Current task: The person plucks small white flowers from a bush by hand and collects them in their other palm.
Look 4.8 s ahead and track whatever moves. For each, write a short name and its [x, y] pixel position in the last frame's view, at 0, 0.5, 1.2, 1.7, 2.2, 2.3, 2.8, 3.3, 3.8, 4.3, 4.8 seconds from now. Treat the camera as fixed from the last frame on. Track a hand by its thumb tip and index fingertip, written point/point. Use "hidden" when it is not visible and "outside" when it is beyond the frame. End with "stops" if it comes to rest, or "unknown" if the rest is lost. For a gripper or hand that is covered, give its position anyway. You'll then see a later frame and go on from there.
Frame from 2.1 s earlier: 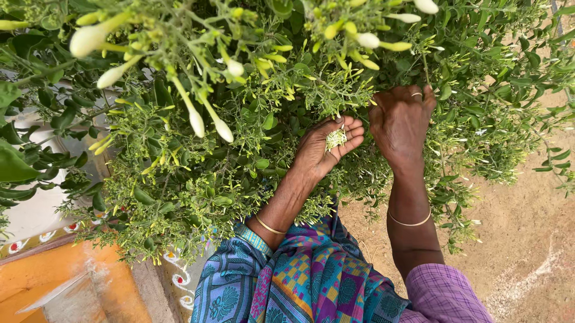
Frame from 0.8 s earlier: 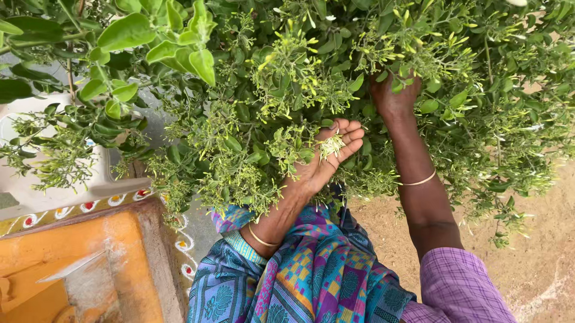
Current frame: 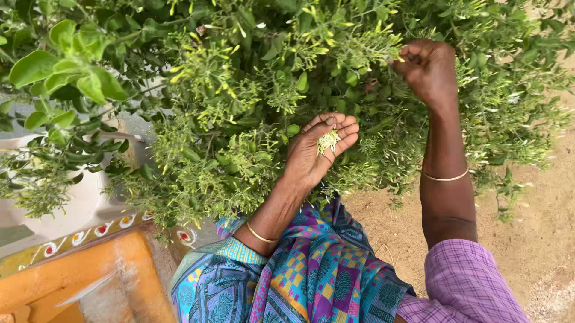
handful of white flower buds: [328, 141] [377, 84] [368, 86] [368, 88] [369, 91] [368, 92] [367, 96] [368, 98] [365, 98] [374, 95] [378, 104]
left hand: [330, 122]/[338, 118] [384, 62]/[394, 60] [378, 70]/[384, 61] [366, 71]/[375, 74] [368, 73]/[373, 75] [367, 75]/[373, 75] [371, 77]/[374, 78] [372, 77]/[377, 78] [368, 75]/[374, 78] [381, 71]/[393, 74] [387, 78]/[397, 84]
right hand: [396, 58]/[403, 67] [420, 57]/[419, 57] [428, 64]/[427, 62] [417, 66]/[418, 62] [402, 74]/[401, 66] [399, 74]/[399, 65] [416, 35]/[415, 30] [398, 49]/[394, 33] [396, 56]/[402, 41] [452, 27]/[458, 18] [470, 26]/[474, 25]

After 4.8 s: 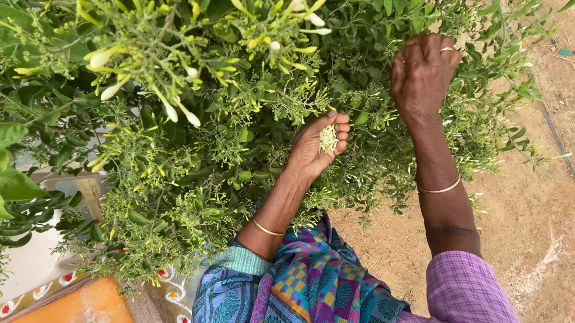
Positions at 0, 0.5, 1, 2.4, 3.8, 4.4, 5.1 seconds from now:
handful of white flower buds: [328, 138] [341, 150] [340, 153] [334, 169] [324, 166] [310, 129] [311, 137]
left hand: [332, 114]/[343, 119] [346, 126]/[358, 132] [344, 130]/[356, 135] [337, 145]/[350, 153] [320, 141]/[337, 150] [309, 113]/[317, 109] [295, 117]/[311, 113]
right hand: [402, 62]/[404, 61] [386, 67]/[390, 64] [360, 123]/[360, 122] [376, 102]/[376, 91] [328, 131]/[319, 124] [317, 131]/[316, 120] [363, 89]/[348, 85]

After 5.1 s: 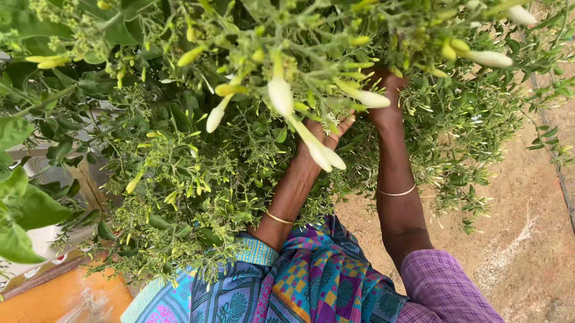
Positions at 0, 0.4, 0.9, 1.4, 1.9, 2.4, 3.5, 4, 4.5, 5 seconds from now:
handful of white flower buds: [331, 124] [331, 122] [329, 124] [327, 123] [328, 123] [340, 129] [355, 157] [347, 161] [353, 173] [350, 174]
left hand: [315, 102]/[331, 98] [322, 99]/[335, 98] [326, 104]/[338, 99] [325, 105]/[334, 97] [326, 107]/[337, 103] [340, 106]/[354, 104] [355, 135]/[369, 136] [342, 136]/[357, 136] [350, 151]/[367, 152] [348, 152]/[363, 153]
right hand: [391, 74]/[373, 67] [382, 91]/[378, 83] [374, 106]/[373, 93] [375, 112]/[374, 104] [372, 109]/[369, 104] [422, 115]/[431, 101] [466, 122]/[463, 121] [437, 95]/[436, 89] [427, 92]/[420, 82] [406, 96]/[417, 86]

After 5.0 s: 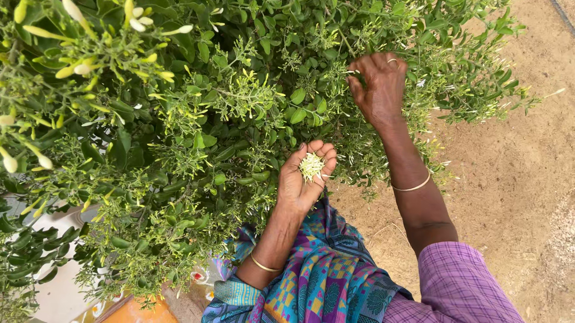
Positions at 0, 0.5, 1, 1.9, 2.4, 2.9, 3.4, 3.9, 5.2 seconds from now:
handful of white flower buds: [311, 167] [312, 168] [315, 171] [309, 176] [306, 177] [308, 174] [302, 180] [304, 185] [298, 194]
left hand: [302, 146]/[318, 144] [304, 148]/[321, 146] [307, 152]/[324, 149] [303, 158]/[318, 157] [301, 160]/[316, 159] [301, 156]/[313, 154] [296, 161]/[312, 162] [299, 167]/[315, 167] [295, 176]/[309, 178]
right hand: [350, 79]/[355, 67] [358, 80]/[360, 77] [358, 69]/[355, 59] [333, 153]/[330, 140] [344, 112]/[352, 98] [320, 158]/[317, 151] [334, 120]/[333, 111] [319, 135]/[313, 131] [332, 164]/[337, 153]

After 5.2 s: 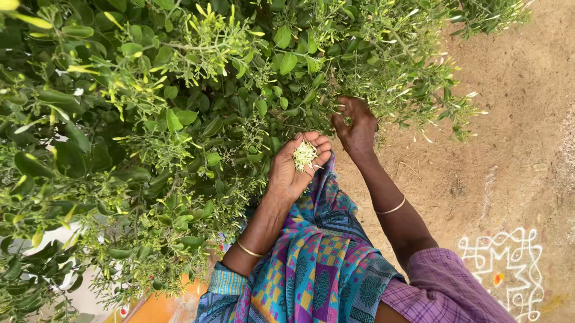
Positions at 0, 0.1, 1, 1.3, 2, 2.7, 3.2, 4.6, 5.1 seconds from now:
right hand: [335, 114]/[340, 100] [337, 112]/[338, 101] [334, 97]/[334, 87] [334, 94]/[330, 90] [342, 87]/[342, 80] [339, 89]/[337, 81] [361, 159]/[362, 150] [348, 94]/[346, 90] [351, 88]/[350, 84]

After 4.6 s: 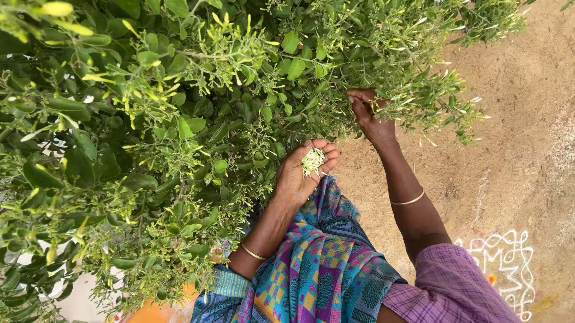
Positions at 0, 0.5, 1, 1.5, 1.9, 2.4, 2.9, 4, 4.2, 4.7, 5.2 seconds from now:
a few slender white buds: hidden hidden [355, 137] [356, 136] [356, 139] [357, 144] [363, 126] [347, 136] [349, 135] [374, 108] [366, 127]
right hand: [352, 99]/[350, 95] [355, 94]/[354, 90] [364, 113]/[357, 109] [346, 114]/[345, 114] [345, 111]/[353, 114] [361, 131]/[354, 131] [361, 107]/[362, 105] [342, 113]/[341, 109] [348, 112]/[349, 111] [383, 93]/[383, 89] [370, 119]/[371, 113]

